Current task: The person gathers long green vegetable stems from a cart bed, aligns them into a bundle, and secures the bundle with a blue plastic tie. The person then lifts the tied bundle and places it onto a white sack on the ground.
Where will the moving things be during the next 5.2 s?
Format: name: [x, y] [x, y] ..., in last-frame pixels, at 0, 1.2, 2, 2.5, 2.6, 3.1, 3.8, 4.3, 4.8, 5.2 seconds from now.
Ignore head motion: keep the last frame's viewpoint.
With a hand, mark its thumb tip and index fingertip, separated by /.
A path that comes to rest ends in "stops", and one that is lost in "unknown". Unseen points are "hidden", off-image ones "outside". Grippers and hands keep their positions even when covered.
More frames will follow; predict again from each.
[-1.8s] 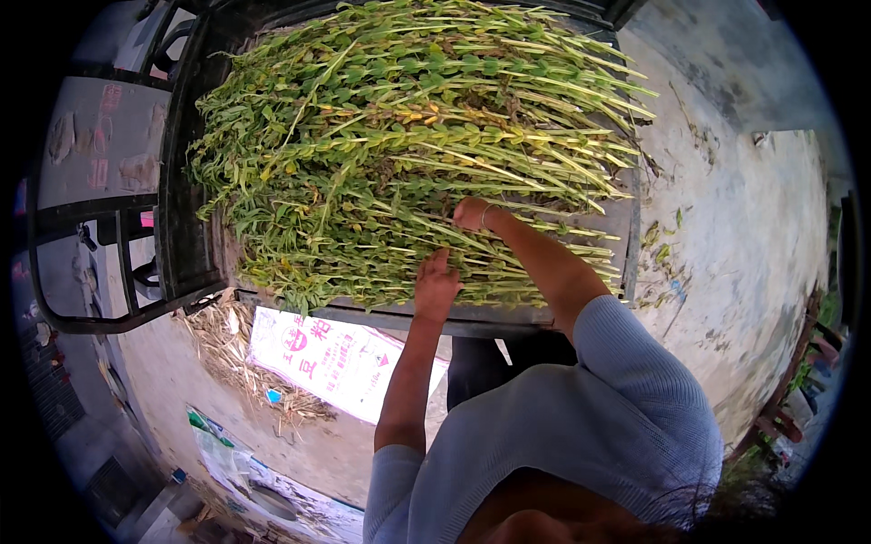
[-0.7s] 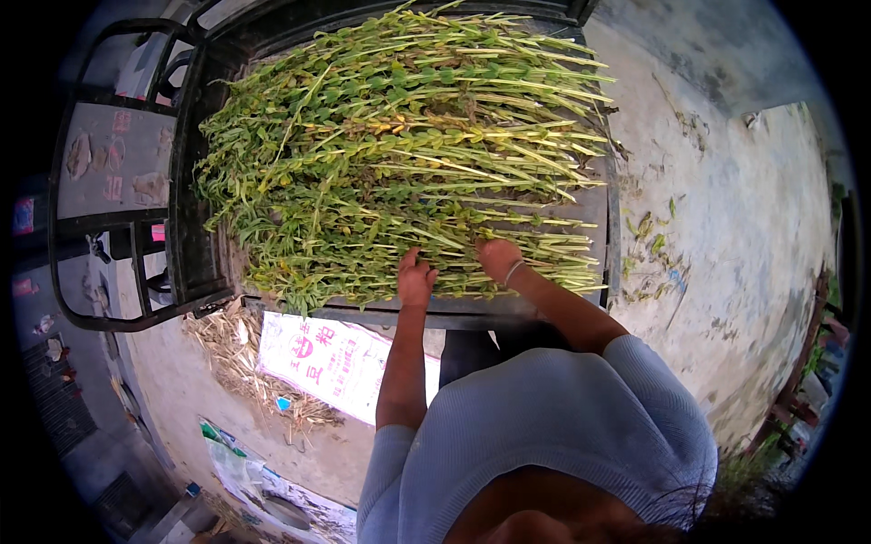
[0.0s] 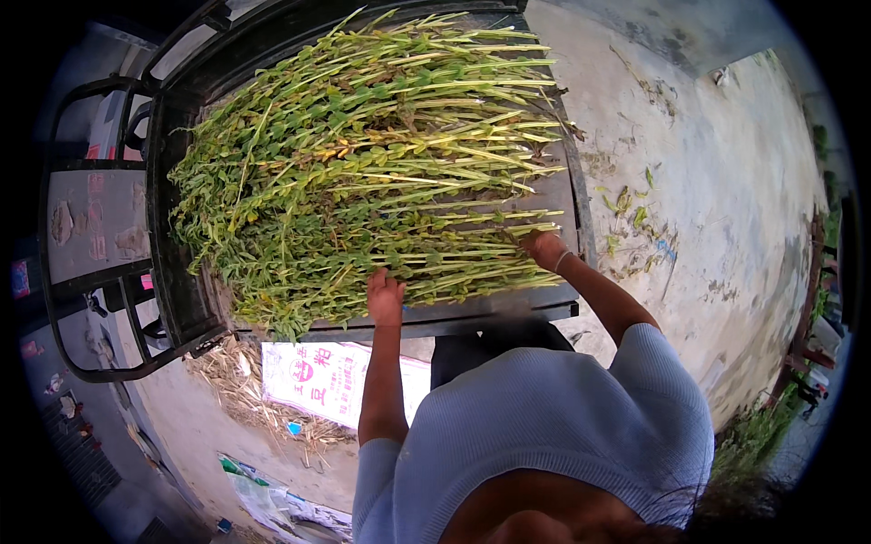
bundle of green leafy stems: [374, 258] [372, 258] [358, 272] [361, 271] [360, 271] [363, 272] [360, 273] [357, 272] [362, 261] [369, 251]
blue plastic tie: hidden hidden [399, 223] [410, 291] [410, 292] [406, 288] [410, 290] [411, 289] [398, 278] [411, 237]
left hand: [404, 287]/[395, 282] [413, 284]/[412, 279] [421, 290]/[414, 287] [415, 276]/[406, 272] [414, 276]/[406, 272] [408, 272]/[401, 267] [411, 277]/[405, 268] [413, 274]/[405, 268] [394, 281]/[384, 272] [408, 273]/[403, 273]
right hand: [534, 251]/[529, 246] [456, 219]/[455, 212] [414, 242]/[415, 240] [410, 226]/[419, 218] [404, 226]/[416, 218] [498, 223]/[502, 223] [407, 225]/[410, 226] [402, 225]/[405, 224] [389, 281]/[390, 275] [411, 272]/[420, 265]

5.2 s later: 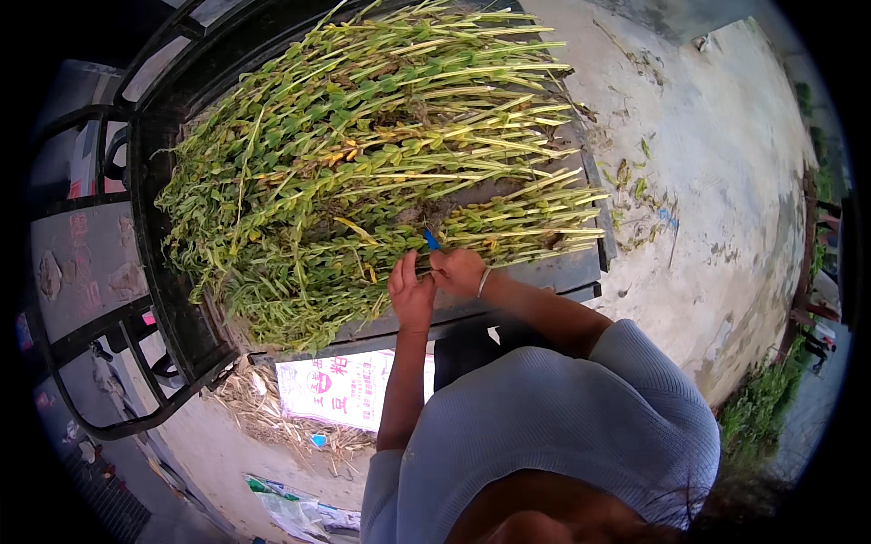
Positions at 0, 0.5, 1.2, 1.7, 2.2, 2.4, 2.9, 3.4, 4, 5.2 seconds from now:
bundle of green leafy stems: [388, 261] [391, 267] [405, 254] [399, 263] [399, 264] [398, 263] [397, 260] [400, 263] [399, 264] [409, 258]
blue plastic tie: [431, 241] [431, 248] [452, 246] [449, 252] [444, 251] [440, 248] [440, 247] [443, 257] [439, 254] [431, 254]
left hand: [432, 279]/[426, 280] [436, 276]/[432, 272] [445, 272]/[440, 270] [454, 295]/[458, 276] [454, 295]/[450, 283] [455, 295]/[450, 289] [456, 293]/[445, 270] [461, 299]/[451, 297] [457, 299]/[448, 296] [446, 290]/[434, 295]
right hand: [437, 278]/[445, 269] [424, 293]/[441, 290] [465, 296]/[464, 288] [469, 308]/[466, 298] [466, 273]/[461, 253] [455, 258]/[453, 245] [521, 257]/[519, 256] [470, 267]/[470, 253] [461, 277]/[467, 276] [547, 249]/[552, 251]

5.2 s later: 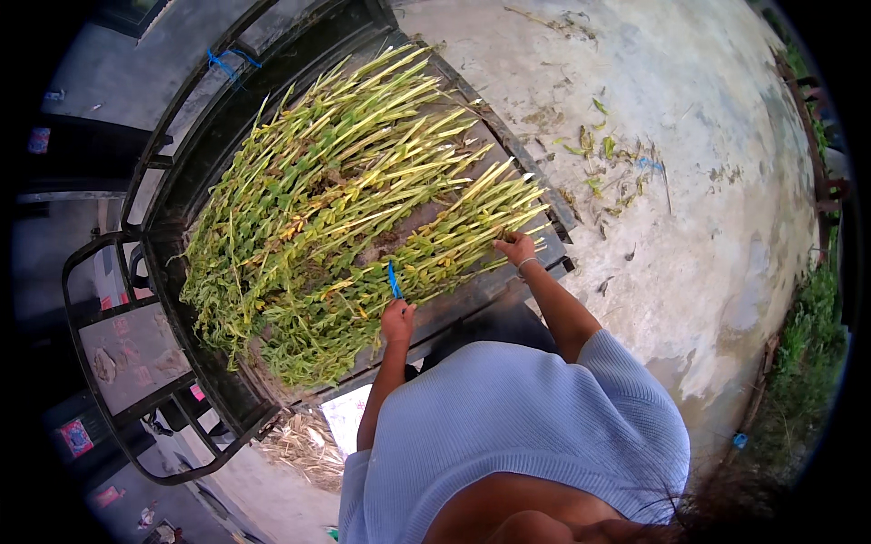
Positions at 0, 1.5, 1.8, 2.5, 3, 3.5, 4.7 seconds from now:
bundle of green leafy stems: [377, 288] [374, 295] [371, 301] stops
blue plastic tie: [393, 280] [402, 285] [403, 285] [411, 286] [412, 276] [415, 281] [406, 269]
left hand: [415, 307]/[406, 313] [413, 302]/[413, 309] [398, 302]/[403, 304] [420, 288]/[425, 290] [419, 290]/[425, 294] [424, 295]/[429, 303] [417, 291]/[416, 290]
right hand: [501, 242]/[508, 243] [419, 310]/[419, 310] [423, 294]/[424, 295] [404, 286]/[411, 280] [418, 286]/[426, 290] [428, 297]/[418, 297] [415, 285]/[420, 287]

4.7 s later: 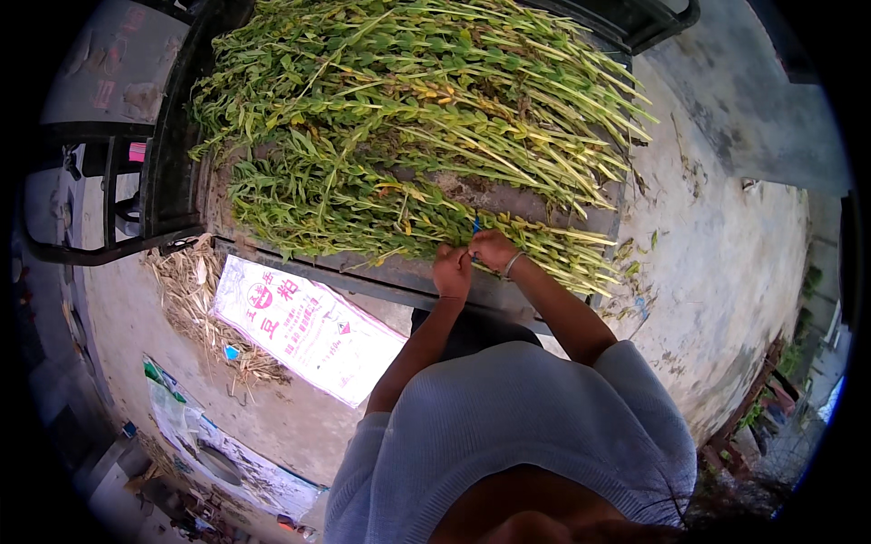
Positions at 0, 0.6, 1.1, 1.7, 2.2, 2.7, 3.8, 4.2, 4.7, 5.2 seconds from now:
blue plastic tie: [476, 226] [475, 233] [470, 236] [472, 235] [470, 242] [469, 243] [468, 245] [466, 247] [471, 238] [471, 239]
left hand: [468, 253]/[467, 251] [467, 252]/[465, 252] [463, 257]/[461, 257] [467, 254]/[465, 249] [465, 259]/[467, 256] stops
right hand: [470, 246]/[472, 252] [479, 251]/[475, 253] [463, 251]/[467, 255] [470, 249]/[470, 253] [476, 264]/[471, 257] [473, 271]/[470, 253] [469, 257]/[470, 273] [467, 262]/[468, 269] [478, 256]/[482, 252] [472, 268]/[476, 267]

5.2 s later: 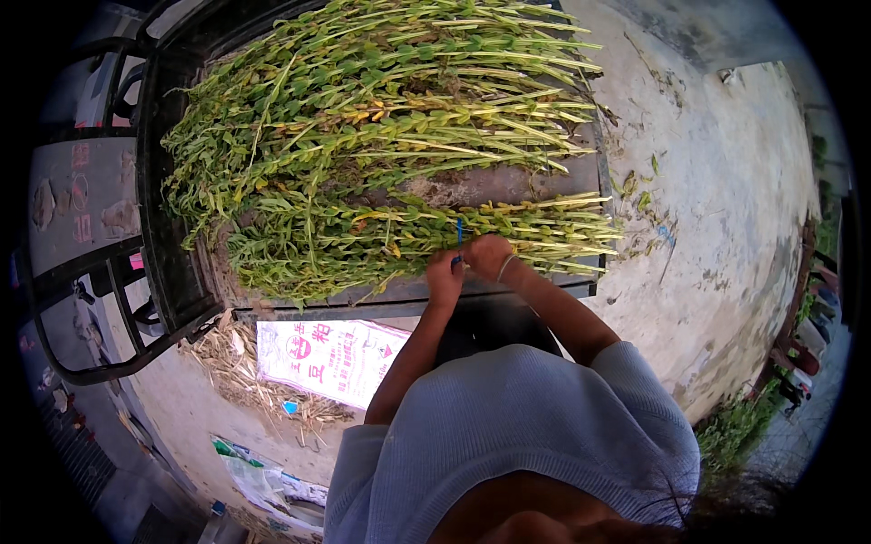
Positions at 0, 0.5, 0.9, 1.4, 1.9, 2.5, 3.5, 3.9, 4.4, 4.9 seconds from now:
blue plastic tie: [459, 234] [459, 259] [458, 243] [470, 241] [469, 240] [472, 225] [468, 230] [464, 236] [459, 244] [467, 236]
left hand: [461, 260]/[456, 254] [461, 271]/[453, 262] [460, 272]/[450, 261] [469, 270]/[462, 258] [465, 276]/[457, 261] [465, 253]/[474, 230] [461, 239]/[460, 239] [462, 238]/[460, 243] [463, 244]/[461, 245] [465, 245]/[460, 245]
right hand: [469, 262]/[473, 259] [467, 241]/[474, 241] [467, 225]/[473, 226] [474, 212]/[482, 212] [478, 217]/[486, 219] [472, 261]/[475, 257] [480, 244]/[486, 243] [467, 242]/[473, 241] [473, 237]/[471, 234] [479, 249]/[477, 246]

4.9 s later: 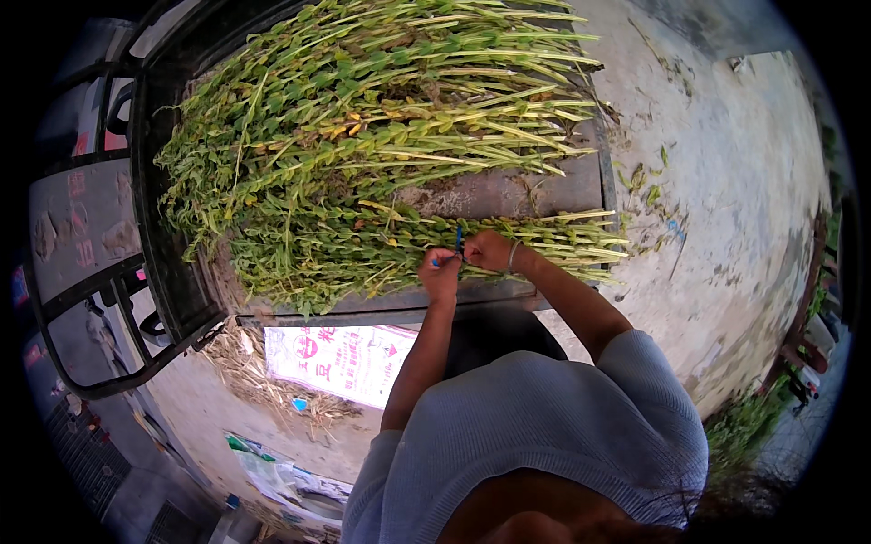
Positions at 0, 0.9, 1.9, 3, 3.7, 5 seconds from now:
bundle of green leafy stems: [397, 249] [380, 251] [387, 247] [392, 250] [383, 271] [292, 513]
blue plastic tie: [459, 246] hidden [460, 252] [464, 251] [457, 284] [388, 543]
left hand: [457, 256]/[451, 255] [460, 246]/[457, 248] [457, 261]/[454, 264] [460, 277]/[456, 277] [391, 306]/[420, 265] [357, 493]/[325, 457]
right hand: [471, 259]/[469, 256] [469, 241]/[463, 240] [465, 230]/[464, 227] [473, 240]/[470, 231] [454, 297]/[431, 249] outside

